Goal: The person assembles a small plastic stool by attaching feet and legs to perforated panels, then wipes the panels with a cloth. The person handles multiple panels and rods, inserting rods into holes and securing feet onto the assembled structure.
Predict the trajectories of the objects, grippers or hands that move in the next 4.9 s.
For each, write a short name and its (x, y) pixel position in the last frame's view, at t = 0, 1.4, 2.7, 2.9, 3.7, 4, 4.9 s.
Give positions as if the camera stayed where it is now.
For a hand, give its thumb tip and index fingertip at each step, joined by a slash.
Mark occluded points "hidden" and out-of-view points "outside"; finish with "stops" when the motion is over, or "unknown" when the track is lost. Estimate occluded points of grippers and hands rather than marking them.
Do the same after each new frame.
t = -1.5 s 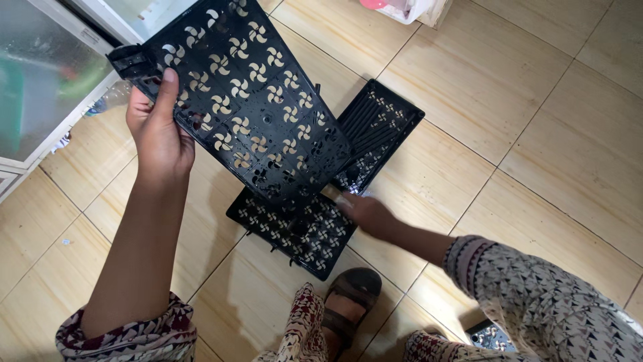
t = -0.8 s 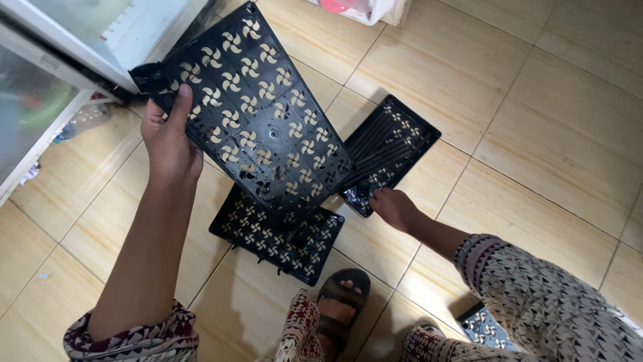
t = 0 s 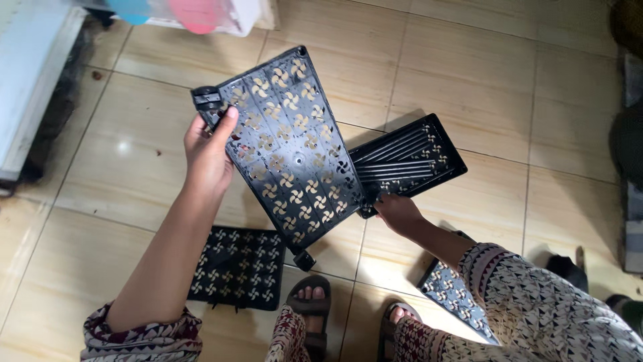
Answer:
black perforated tray with wheels: (283, 153) (415, 201) (416, 230) (420, 233) (428, 223) (422, 209) (430, 230)
black caster wheel: (368, 210) (486, 243) (548, 184) (544, 184) (529, 184) (515, 176) (478, 262)
left hand: (232, 111)/(228, 104) (401, 149)/(395, 140) (404, 180)/(399, 166) (410, 186)/(406, 170) (412, 206)/(413, 185) (408, 202)/(407, 183) (360, 184)/(390, 168)
right hand: (377, 221)/(380, 211) (473, 244)/(474, 237) (543, 197)/(562, 174) (531, 196)/(551, 169) (510, 194)/(540, 171) (520, 185)/(508, 178) (483, 283)/(478, 214)

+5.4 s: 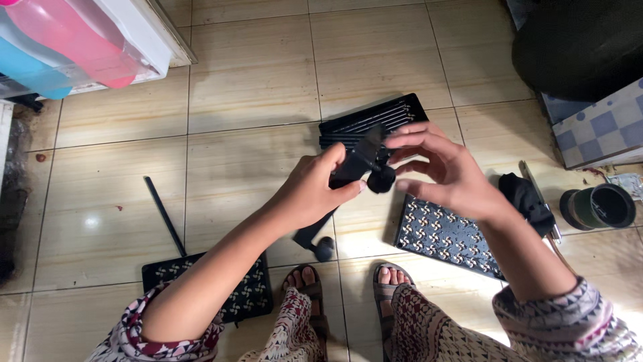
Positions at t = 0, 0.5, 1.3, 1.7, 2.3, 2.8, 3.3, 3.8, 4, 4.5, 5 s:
black perforated tray with wheels: (347, 176) (343, 186) (308, 194) (289, 195) (296, 187) (305, 166) (331, 161) (337, 198) (341, 183) (343, 184) (349, 182)
black caster wheel: (381, 179) (383, 167) (314, 150) (285, 155) (277, 146) (235, 131) (232, 183) (270, 258) (305, 254) (322, 263) (348, 266)
black caster wheel: hidden hidden hidden hidden hidden (409, 118) (427, 103) (393, 152) (408, 126) (377, 131) (376, 134)
left hand: (362, 185)/(340, 174) (364, 180)/(337, 175) (299, 150)/(292, 155) (274, 155)/(272, 157) (263, 147)/(263, 150) (228, 138)/(238, 129) (231, 134)/(277, 145) (368, 170)/(370, 139) (361, 148)/(353, 116) (360, 150)/(353, 122) (364, 157)/(358, 139)
right hand: (392, 190)/(385, 145) (376, 180)/(379, 154) (431, 130)/(428, 130) (401, 163)/(399, 160) (358, 173)/(353, 157) (417, 117)/(412, 119) (438, 102)/(419, 90) (401, 162)/(384, 143) (405, 140)/(398, 111) (375, 149)/(374, 113) (377, 151)/(369, 121)

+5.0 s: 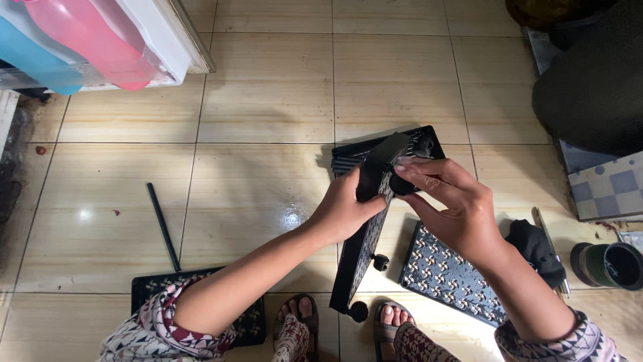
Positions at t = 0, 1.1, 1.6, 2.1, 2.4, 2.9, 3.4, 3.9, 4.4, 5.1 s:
black perforated tray with wheels: (367, 221) (379, 183) (382, 184) (321, 181) (325, 232) (343, 229) (356, 220) stops
black perforated tray: (390, 156) (390, 156) (390, 156) (390, 156) (390, 156) (390, 156) (390, 156) (390, 156) (409, 151) (414, 152)
black caster wheel: (358, 312) (342, 282) (341, 283) hidden hidden hidden hidden hidden hidden hidden
black caster wheel: (404, 182) (415, 176) (417, 185) hidden hidden hidden hidden hidden hidden hidden
black plastic rod: hidden hidden hidden hidden hidden hidden hidden hidden (395, 153) (467, 172)
left hand: (384, 198)/(380, 178) (387, 197)/(380, 156) (384, 210)/(381, 163) (362, 237)/(395, 205) (372, 289)/(388, 263) (329, 261)/(328, 238) (293, 236)/(282, 223) (292, 240)/(294, 233) (293, 241)/(297, 240) (367, 214)/(373, 196)
right hand: (402, 198)/(400, 169) (397, 187)/(417, 163) (406, 191)/(413, 184) (428, 178)/(411, 182) (394, 240)/(393, 246) (403, 237)/(405, 246) (415, 209)/(420, 215) (421, 192)/(410, 186) (417, 188)/(419, 179) (449, 177)/(452, 176)

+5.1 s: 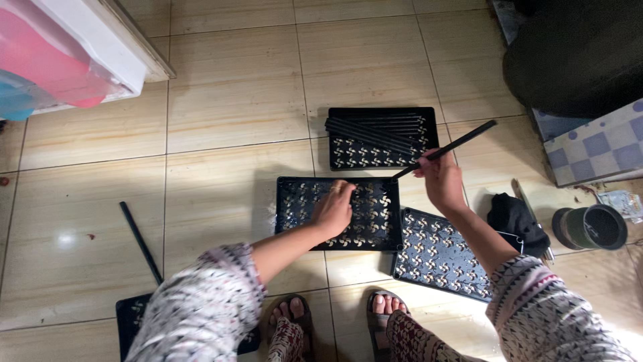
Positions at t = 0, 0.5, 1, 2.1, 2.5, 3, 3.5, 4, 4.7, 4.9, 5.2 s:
black perforated tray with wheels: (339, 214) (339, 214) (331, 209) (335, 216) (330, 226) (330, 222) (334, 224) (337, 220) (342, 217) stops
black plastic rod: (444, 149) (433, 154) (425, 159) (419, 161) (408, 162) (406, 160) (418, 161) stops
black plastic rod: hidden hidden hidden hidden hidden hidden hidden (380, 134) (478, 168) (498, 162) (573, 171)
left hand: (346, 205)/(350, 186) (362, 179)/(364, 176) (361, 179)/(363, 178) (432, 163)/(408, 177) (423, 163)/(400, 177) (410, 176)/(405, 162) (263, 190)/(260, 187) (271, 219)/(276, 224) (276, 226)/(279, 229) stops
right hand: (423, 159)/(426, 156) (411, 167)/(414, 162) (401, 172)/(409, 170) (380, 199)/(377, 190) (380, 199)/(375, 190) (390, 203)/(386, 189) (406, 163)/(408, 149) (419, 157)/(422, 153) (485, 204)/(490, 201) (497, 197)/(500, 198) (531, 170)/(536, 168)

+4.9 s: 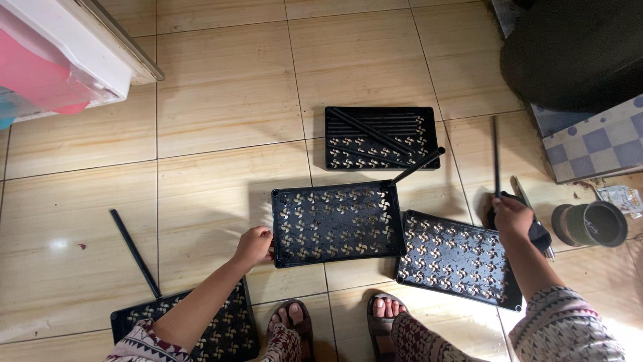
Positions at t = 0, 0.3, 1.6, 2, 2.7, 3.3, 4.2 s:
black plastic rod: (496, 161) (573, 172) (333, 194) (330, 170) (278, 165) (260, 174) (270, 183)
left hand: (272, 233)/(274, 236) (272, 233)/(273, 234) (262, 220)/(267, 222) (273, 202)/(277, 196) (272, 192)/(283, 198) (275, 185)/(287, 195) (285, 208)/(291, 196)
right hand: (495, 198)/(499, 198) (531, 171)/(535, 169) (340, 194)/(344, 210) (305, 191)/(307, 191) (276, 191)/(276, 187) (276, 197)/(277, 194) (324, 158)/(321, 157)

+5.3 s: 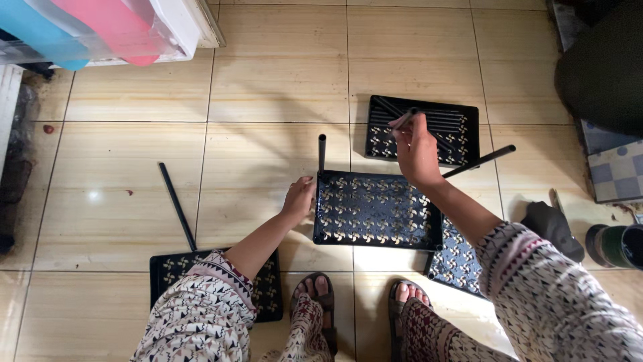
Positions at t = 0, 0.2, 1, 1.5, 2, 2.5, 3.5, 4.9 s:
black perforated tray with wheels: (378, 210) (382, 208) (391, 186) (390, 188) (391, 188) (390, 187) (371, 188) (364, 191)
black plastic rod: (479, 162) (479, 162) (491, 141) (490, 146) (490, 146) (490, 146) (467, 140) (454, 143)
black plastic rod: (321, 154) (321, 154) (340, 124) (341, 127) (341, 127) (341, 127) (315, 124) (292, 133)
black plastic rod: (404, 121) (402, 149) (384, 195) (351, 206) (332, 209) (331, 212) (302, 204) (283, 224)
left hand: (313, 182)/(313, 179) (307, 200)/(311, 208) (328, 190)/(331, 208) (317, 225)/(323, 215) (324, 198)/(331, 205) (324, 201)/(332, 204) (312, 202)/(309, 201) (346, 243)/(342, 253)
right hand: (396, 128)/(402, 121) (394, 155)/(402, 141) (377, 197)/(385, 183) (348, 207)/(351, 192) (336, 213)/(340, 207) (332, 219)/(337, 210) (460, 186)/(460, 179) (477, 150)/(481, 146)

